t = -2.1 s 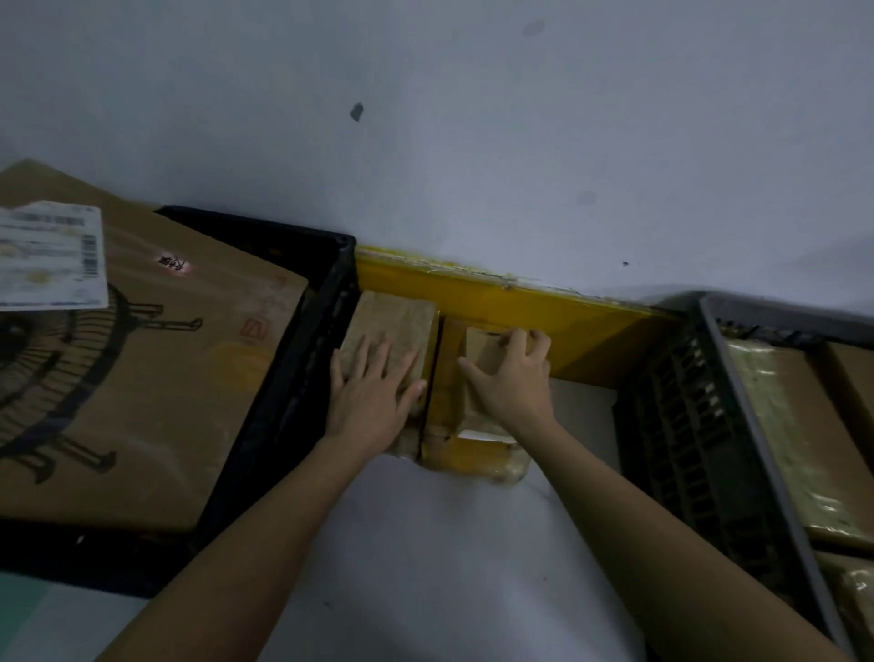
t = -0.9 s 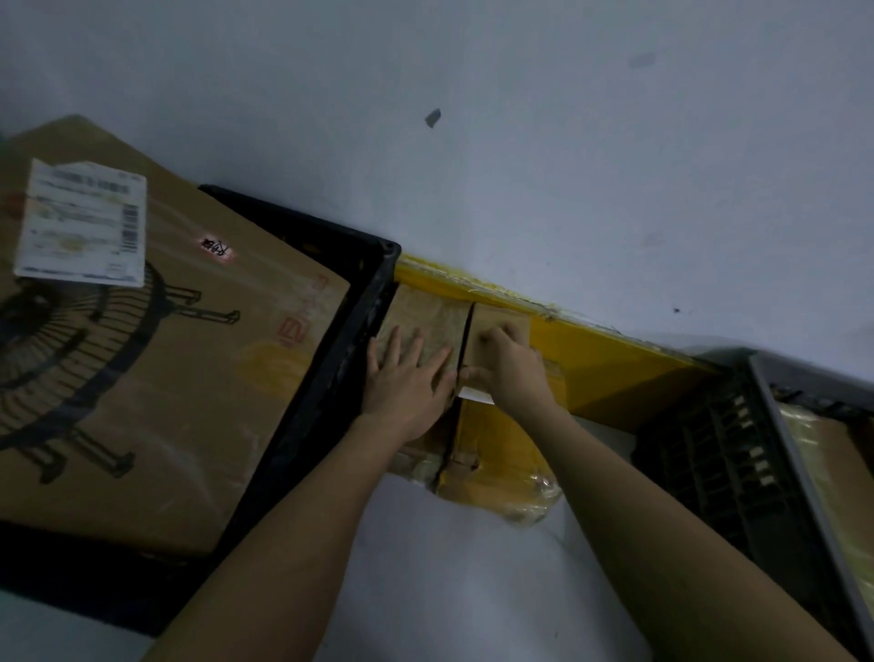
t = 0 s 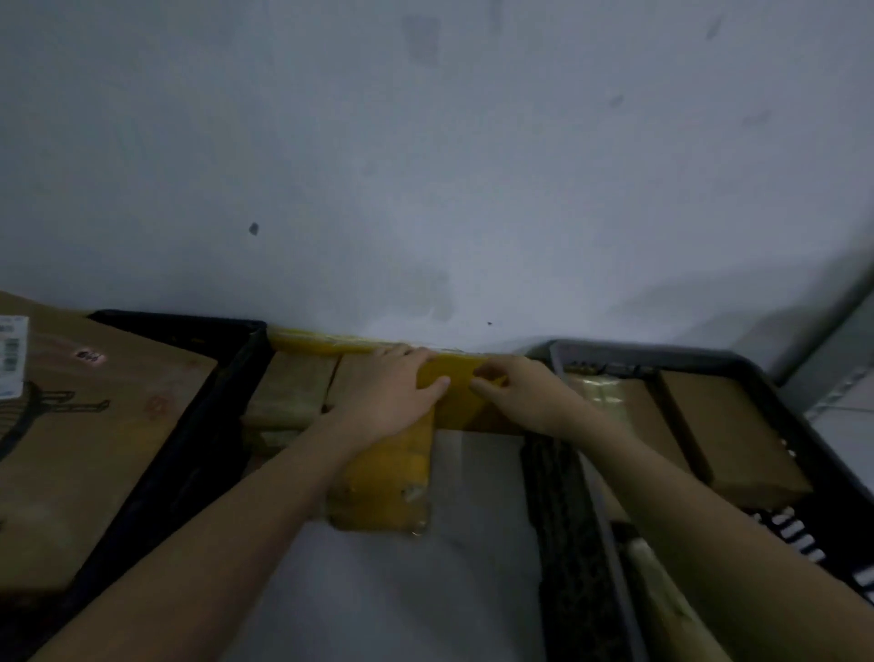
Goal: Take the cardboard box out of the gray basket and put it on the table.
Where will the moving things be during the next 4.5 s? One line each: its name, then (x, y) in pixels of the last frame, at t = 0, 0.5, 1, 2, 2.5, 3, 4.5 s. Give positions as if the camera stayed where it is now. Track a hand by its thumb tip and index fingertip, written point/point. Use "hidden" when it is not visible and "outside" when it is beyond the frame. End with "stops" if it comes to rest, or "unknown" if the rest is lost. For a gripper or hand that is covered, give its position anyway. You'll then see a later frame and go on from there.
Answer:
small tape-wrapped parcel with handwriting: (669, 601) (669, 601) (677, 637) (745, 643) (751, 640) (789, 616) (211, 659)
flat plain cardboard box: (731, 434) (731, 434) (731, 434) (719, 428) (694, 446) (730, 420) (358, 607)
left hand: (448, 374)/(437, 352) (759, 580)/(703, 505) (745, 590)/(726, 555) (834, 658)/(764, 559) outside/(723, 581) outside/(752, 531) outside
right hand: (468, 379)/(473, 371) (762, 504)/(743, 494) (775, 497)/(781, 476) (750, 485)/(743, 435) (755, 489)/(774, 485) (822, 476)/(828, 457) (415, 657)/(417, 633)

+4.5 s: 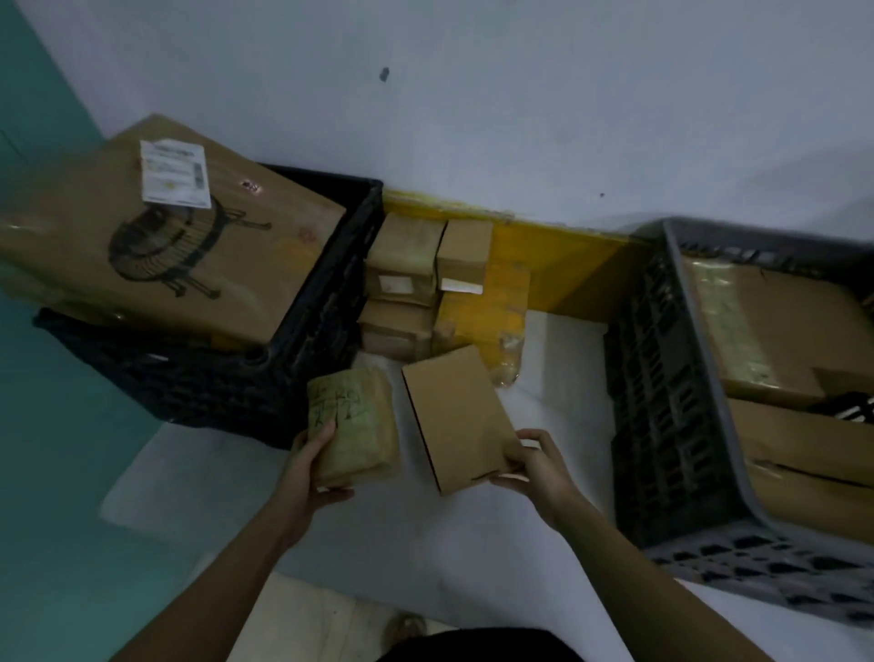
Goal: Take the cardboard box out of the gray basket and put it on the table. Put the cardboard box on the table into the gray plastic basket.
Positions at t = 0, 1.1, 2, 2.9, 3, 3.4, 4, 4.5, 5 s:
small tape-wrapped parcel with handwriting: (352, 426) (367, 416) (404, 224) stops
flat plain cardboard box: (460, 416) (392, 369) (395, 400) stops
large cardboard box with split taped seam: (808, 467) (808, 467) (808, 467) (808, 467) (808, 467) (808, 467) (747, 471) (795, 453) outside
left hand: (333, 426)/(331, 425) (355, 406)/(339, 404) (400, 203)/(391, 222) (535, 285)/(526, 279) (579, 273)/(566, 267) (831, 388)/(825, 360) (773, 446)/(760, 400) (831, 429)/(840, 402) outside
right hand: (508, 453)/(509, 440) (401, 437)/(399, 415) (437, 457)/(454, 410) (537, 321)/(531, 328) (602, 293)/(592, 297) outside outside outside outside

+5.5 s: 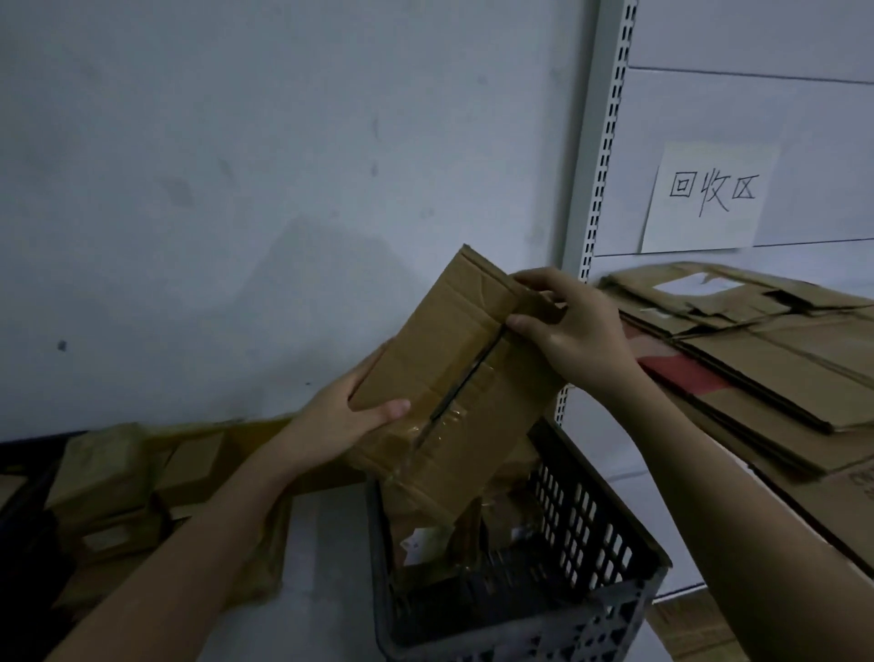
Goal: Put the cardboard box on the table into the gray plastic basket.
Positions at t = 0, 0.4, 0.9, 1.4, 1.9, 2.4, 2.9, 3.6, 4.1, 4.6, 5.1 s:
large cardboard box with split taped seam: (457, 382) (416, 368) (328, 364) (283, 391) (247, 430) (161, 637) outside outside outside outside outside
flat plain cardboard box: (519, 457) (519, 457) (519, 457) (492, 429) (474, 388) (277, 463) (214, 655) outside outside outside outside
left hand: (419, 400)/(402, 351) (368, 394)/(346, 361) (299, 404)/(277, 390) (271, 432)/(236, 425) (225, 477)/(203, 465) outside outside outside outside outside outside
right hand: (508, 315)/(508, 277) (501, 263)/(496, 249) (483, 472)/(486, 429) (496, 469)/(486, 428) (494, 429)/(491, 390) (312, 531)/(315, 468) outside outside/(260, 631) outside/(131, 635) outside (101, 642)/(116, 611)

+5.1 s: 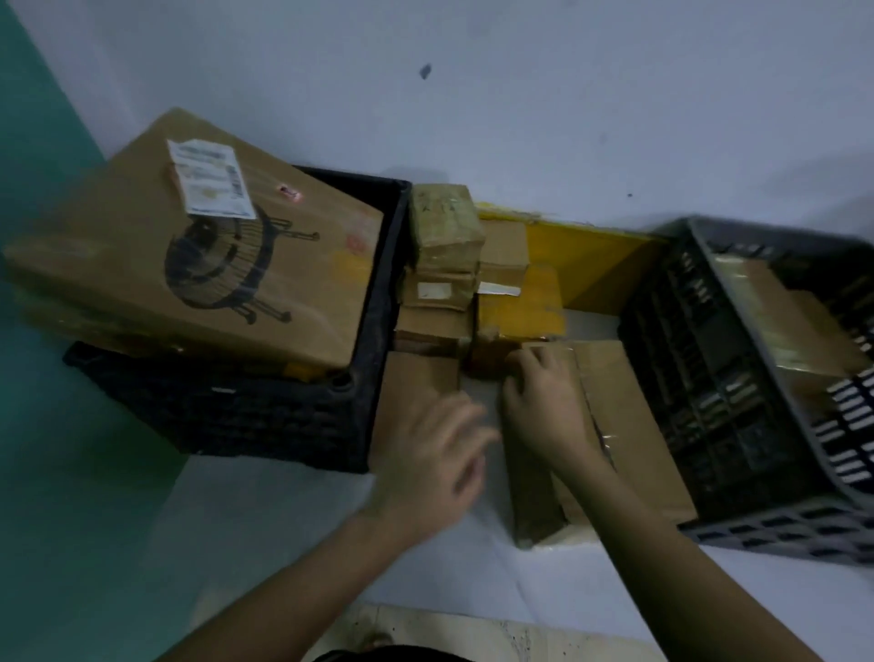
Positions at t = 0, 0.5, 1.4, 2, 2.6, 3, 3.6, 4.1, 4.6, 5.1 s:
large cardboard box with split taped seam: (598, 437) (548, 432) (513, 402) stops
medium cardboard box with wide yellowish tape: (772, 325) (772, 325) (764, 325) (741, 323) outside outside (860, 227) (864, 174) (762, 200) (684, 276)
small cardboard box with taped sides: (829, 332) (829, 332) (829, 332) (829, 332) (829, 332) (829, 332) (836, 324) (846, 326) outside outside
left hand: (479, 459)/(488, 429) (566, 506)/(599, 457) (800, 339)/(766, 291) (760, 310)/(733, 263) outside outside outside/(816, 236) (851, 249)/(799, 218) (737, 276)/(700, 254) (668, 286)/(636, 277)
right hand: (508, 376)/(507, 356) (593, 445)/(600, 423) (834, 350)/(841, 342) (780, 344)/(787, 342) outside outside (813, 341)/(855, 334) (819, 343)/(850, 328) outside outside

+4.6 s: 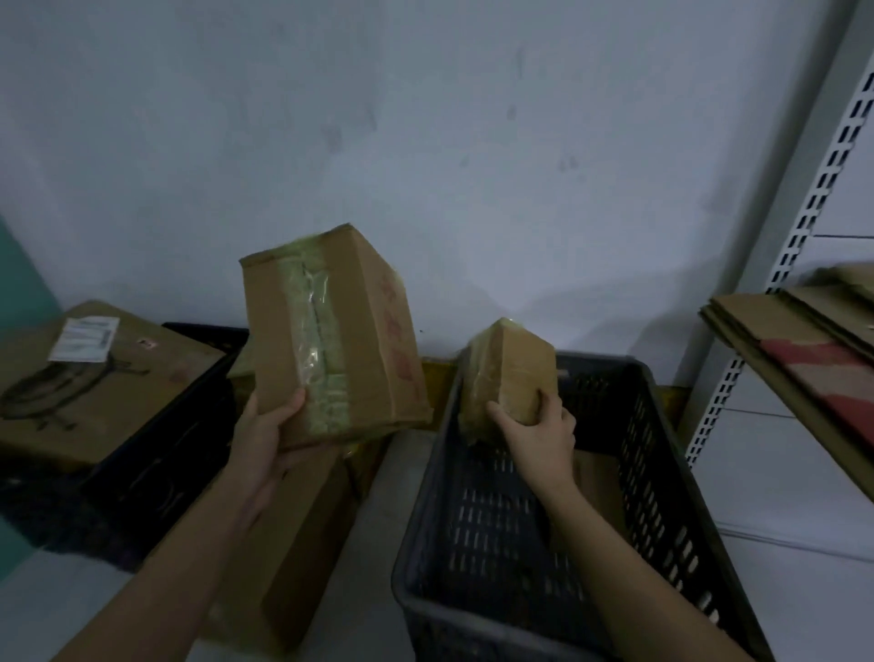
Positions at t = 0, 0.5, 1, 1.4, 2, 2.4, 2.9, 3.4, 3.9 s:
medium cardboard box with wide yellowish tape: (332, 338) (376, 394) (402, 439) (387, 458) stops
small cardboard box with taped sides: (509, 379) (479, 336) (419, 343) (392, 376) (405, 382) (407, 393) stops
small printed cardboard box with barcode sticker: (595, 494) (595, 494) (595, 494) (595, 494) (595, 494) (595, 494) (575, 494) (581, 494) (573, 455)
left hand: (305, 392)/(292, 377) (352, 403)/(347, 397) (379, 437)/(367, 420) (336, 442)/(340, 424) (314, 472)/(325, 447) (352, 427)/(355, 406) (524, 440)/(532, 420) (568, 515)/(556, 515) (556, 456)/(543, 457)
right hand: (489, 405)/(541, 383) (469, 353)/(514, 340) (396, 373)/(453, 348) (355, 395)/(410, 369) (358, 397)/(406, 376) (434, 384)/(467, 368) (565, 466)/(606, 462) (590, 522)/(617, 521) (593, 477)/(609, 467)

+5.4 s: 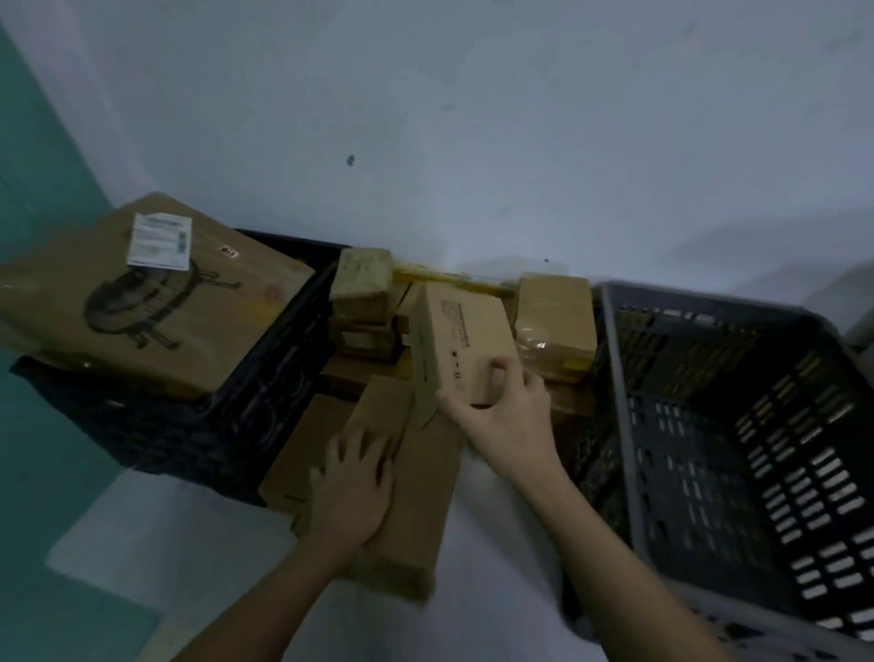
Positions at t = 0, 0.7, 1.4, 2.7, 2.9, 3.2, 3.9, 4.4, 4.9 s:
large cardboard box with split taped seam: (389, 485) (389, 485) (389, 485) (401, 434) (377, 431) (362, 373) (325, 287) (372, 156) (575, 85)
small printed cardboard box with barcode sticker: (462, 352) (524, 292) (522, 317) stops
left hand: (387, 458)/(386, 439) (389, 463)/(386, 439) (346, 452)/(333, 417) (272, 357)/(331, 404) (250, 336)/(308, 388) (210, 413)/(268, 344) (171, 361)/(203, 287) (248, 254)/(265, 196) (472, 176)/(438, 51)
right hand: (440, 393)/(490, 355) (513, 304)/(565, 294) (467, 409)/(477, 387) (428, 500)/(458, 458) (434, 524)/(429, 451) (469, 396)/(429, 389) (345, 415)/(398, 311) (416, 193)/(424, 172) (616, 183)/(706, 78)

